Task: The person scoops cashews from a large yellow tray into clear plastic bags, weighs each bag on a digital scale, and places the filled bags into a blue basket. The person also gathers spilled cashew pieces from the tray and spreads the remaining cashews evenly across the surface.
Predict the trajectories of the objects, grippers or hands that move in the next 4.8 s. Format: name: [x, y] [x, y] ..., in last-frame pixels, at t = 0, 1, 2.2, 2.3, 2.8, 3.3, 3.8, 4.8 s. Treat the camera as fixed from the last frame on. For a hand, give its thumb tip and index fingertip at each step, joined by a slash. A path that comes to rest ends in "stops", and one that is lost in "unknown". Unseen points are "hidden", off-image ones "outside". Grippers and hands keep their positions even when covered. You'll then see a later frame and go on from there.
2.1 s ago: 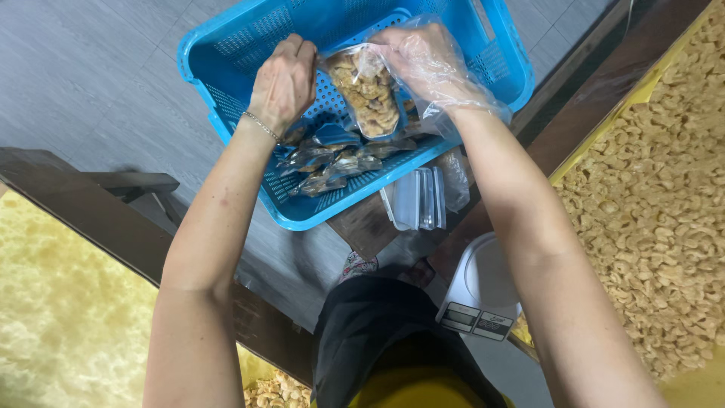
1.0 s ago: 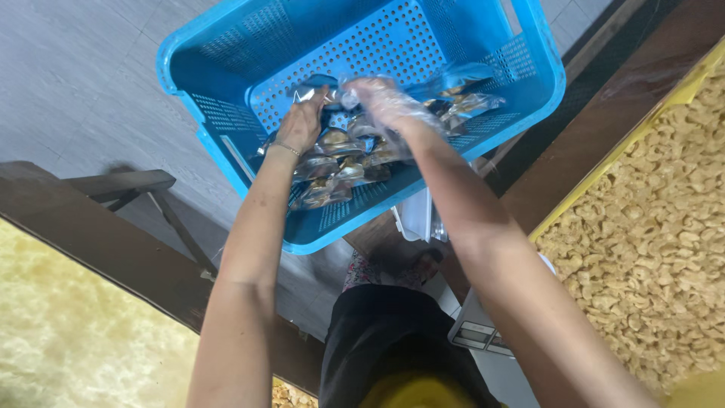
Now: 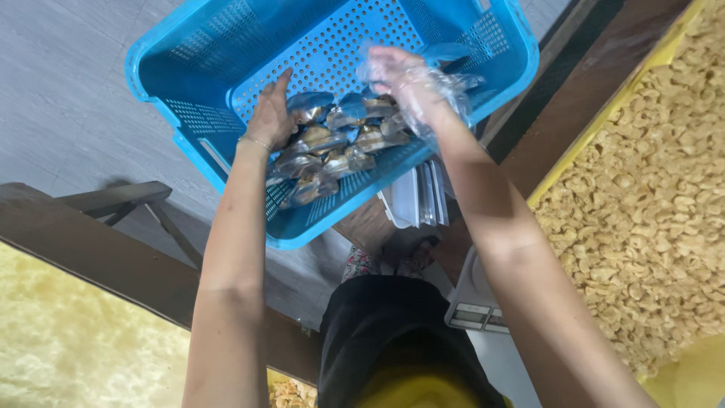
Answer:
clear zip pouch: hidden hidden [425, 214] [416, 203] [411, 227] [369, 266] [420, 284] outside
left hand: [308, 110]/[288, 74] [405, 185]/[400, 177] [390, 204]/[385, 200] [384, 205]/[379, 202] [379, 231]/[371, 225] [349, 275]/[337, 255] [434, 249]/[414, 253] outside
right hand: [376, 65]/[368, 49] [482, 162]/[476, 137] [466, 179]/[477, 146] [455, 163]/[486, 133] [435, 181]/[430, 150] [424, 183]/[418, 150] [402, 211]/[394, 218] outside

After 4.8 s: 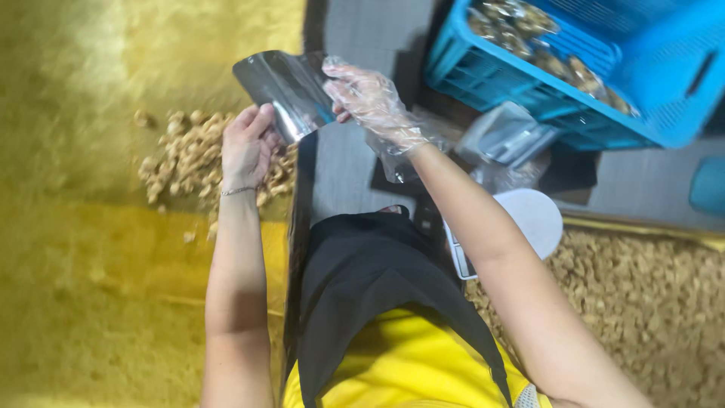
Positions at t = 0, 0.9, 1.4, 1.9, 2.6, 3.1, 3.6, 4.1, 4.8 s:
clear zip pouch: [285, 93] [169, 208] [189, 224] [192, 226] [187, 224] [197, 203] [89, 248] [131, 259] [187, 222]
handful of cashews: hidden hidden hidden hidden hidden hidden [184, 233] [227, 230] [169, 215]
left hand: [265, 107]/[271, 108] [213, 212]/[206, 197] [224, 243]/[187, 226] [157, 259]/[161, 248] [158, 244]/[168, 239] [159, 239]/[172, 235] [89, 265]/[86, 244] [131, 280]/[119, 252] [200, 228]/[172, 207]
right hand: [329, 86]/[324, 71] [222, 199]/[223, 204] [187, 223]/[175, 207] [221, 207]/[218, 187] [192, 214]/[194, 207] [218, 177]/[214, 173] [127, 228]/[104, 208] [228, 245]/[209, 241] [183, 220]/[156, 222]

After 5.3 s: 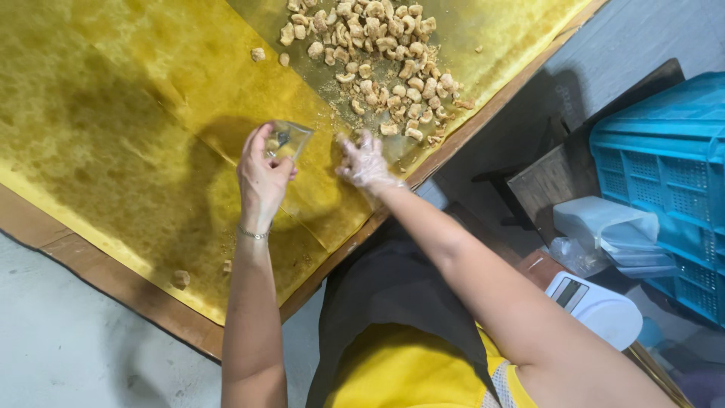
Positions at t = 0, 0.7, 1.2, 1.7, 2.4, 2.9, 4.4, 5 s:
clear zip pouch: [285, 143] [342, 124] [324, 129] [327, 131] [352, 108] [317, 88] [369, 57] [322, 77]
handful of cashews: [356, 161] [354, 117] [419, 111] [417, 123] [362, 73] [406, 14] [384, 7] [330, 27]
left hand: [288, 160]/[267, 125] [351, 136]/[324, 98] [325, 148]/[307, 113] [326, 151]/[310, 111] [356, 135]/[332, 86] [302, 112]/[294, 69] [379, 83]/[345, 21] [309, 106]/[299, 57]
right hand: [343, 171]/[343, 137] [360, 141]/[359, 130] [401, 155]/[403, 90] [415, 129]/[402, 124] [389, 64]/[388, 52] [371, 23]/outside [414, 3]/outside outside

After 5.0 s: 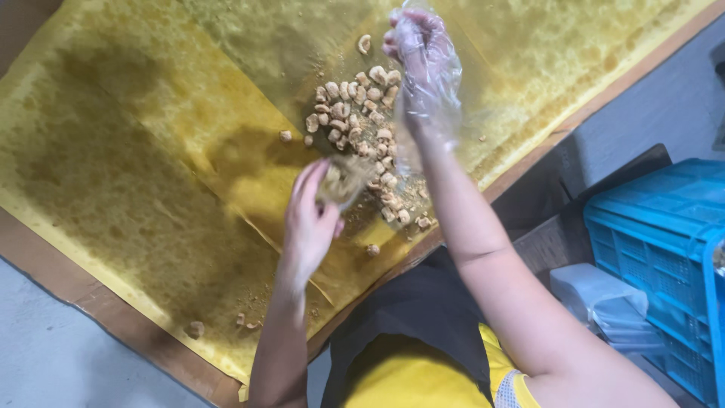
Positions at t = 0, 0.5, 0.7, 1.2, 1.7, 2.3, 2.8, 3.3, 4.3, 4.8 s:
clear zip pouch: [342, 184] [270, 189] [274, 188] [331, 156] [358, 151] [325, 149] [344, 143] [396, 143] [404, 202] [582, 380]
handful of cashews: [349, 134] [328, 122] [343, 140] [364, 114] [362, 144] [380, 93] [405, 86] [418, 133] hidden hidden
left hand: [330, 208]/[323, 166] [267, 212]/[254, 175] [269, 212]/[255, 174] [329, 180]/[313, 138] [363, 162]/[345, 120] [316, 166]/[315, 126] [327, 177]/[326, 126] [391, 161]/[388, 120] [385, 216]/[406, 183] [569, 377]/[600, 376]
right hand: [402, 40]/[402, 28] [338, 158]/[302, 124] [339, 151]/[319, 133] [370, 124]/[366, 102] [387, 126]/[374, 147] [374, 122]/[359, 70] [387, 84]/[391, 74] [414, 129]/[426, 100] [505, 172]/[499, 158] [637, 364]/[636, 355]

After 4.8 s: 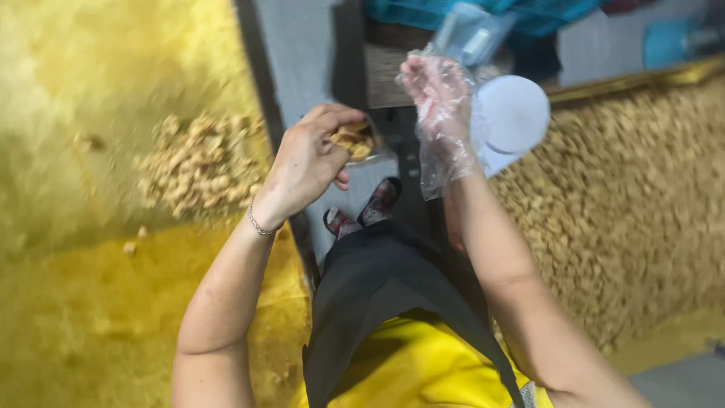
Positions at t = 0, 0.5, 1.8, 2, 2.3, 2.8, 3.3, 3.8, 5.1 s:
clear zip pouch: [355, 141] [591, 98] [600, 86] [639, 105] [625, 107] [587, 91] [613, 160] [545, 190] [556, 201]
left hand: [340, 152]/[362, 120] [594, 81]/[612, 63] [660, 22]/[652, 18] outside/[718, 59] [713, 69]/outside [716, 64]/[694, 45] [633, 110]/[612, 101] [569, 154]/[588, 156] [578, 157]/[537, 154]
right hand: [432, 67]/[428, 62] [618, 148]/[616, 137] [597, 174]/[551, 155] [590, 152]/[577, 133] [573, 159]/[566, 149] [528, 150]/[525, 143] outside/[698, 139] [598, 184]/[583, 140] [650, 206]/[621, 154]

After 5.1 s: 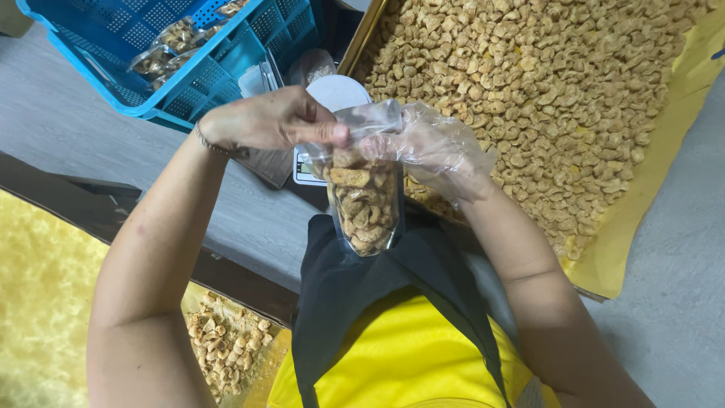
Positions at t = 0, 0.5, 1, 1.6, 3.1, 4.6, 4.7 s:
clear zip pouch: [361, 184] [367, 182] [368, 182] [358, 181] outside [164, 24] [164, 24]
left hand: [339, 143]/[337, 151] [350, 141]/[346, 136] [351, 127]/[345, 125] [369, 121]/[369, 108] outside [270, 78]/[268, 72] [280, 97]/[273, 90]
right hand: [389, 142]/[355, 114] [359, 145]/[349, 122] [368, 141]/[367, 119] [379, 128]/[377, 127] outside outside [269, 9]/outside

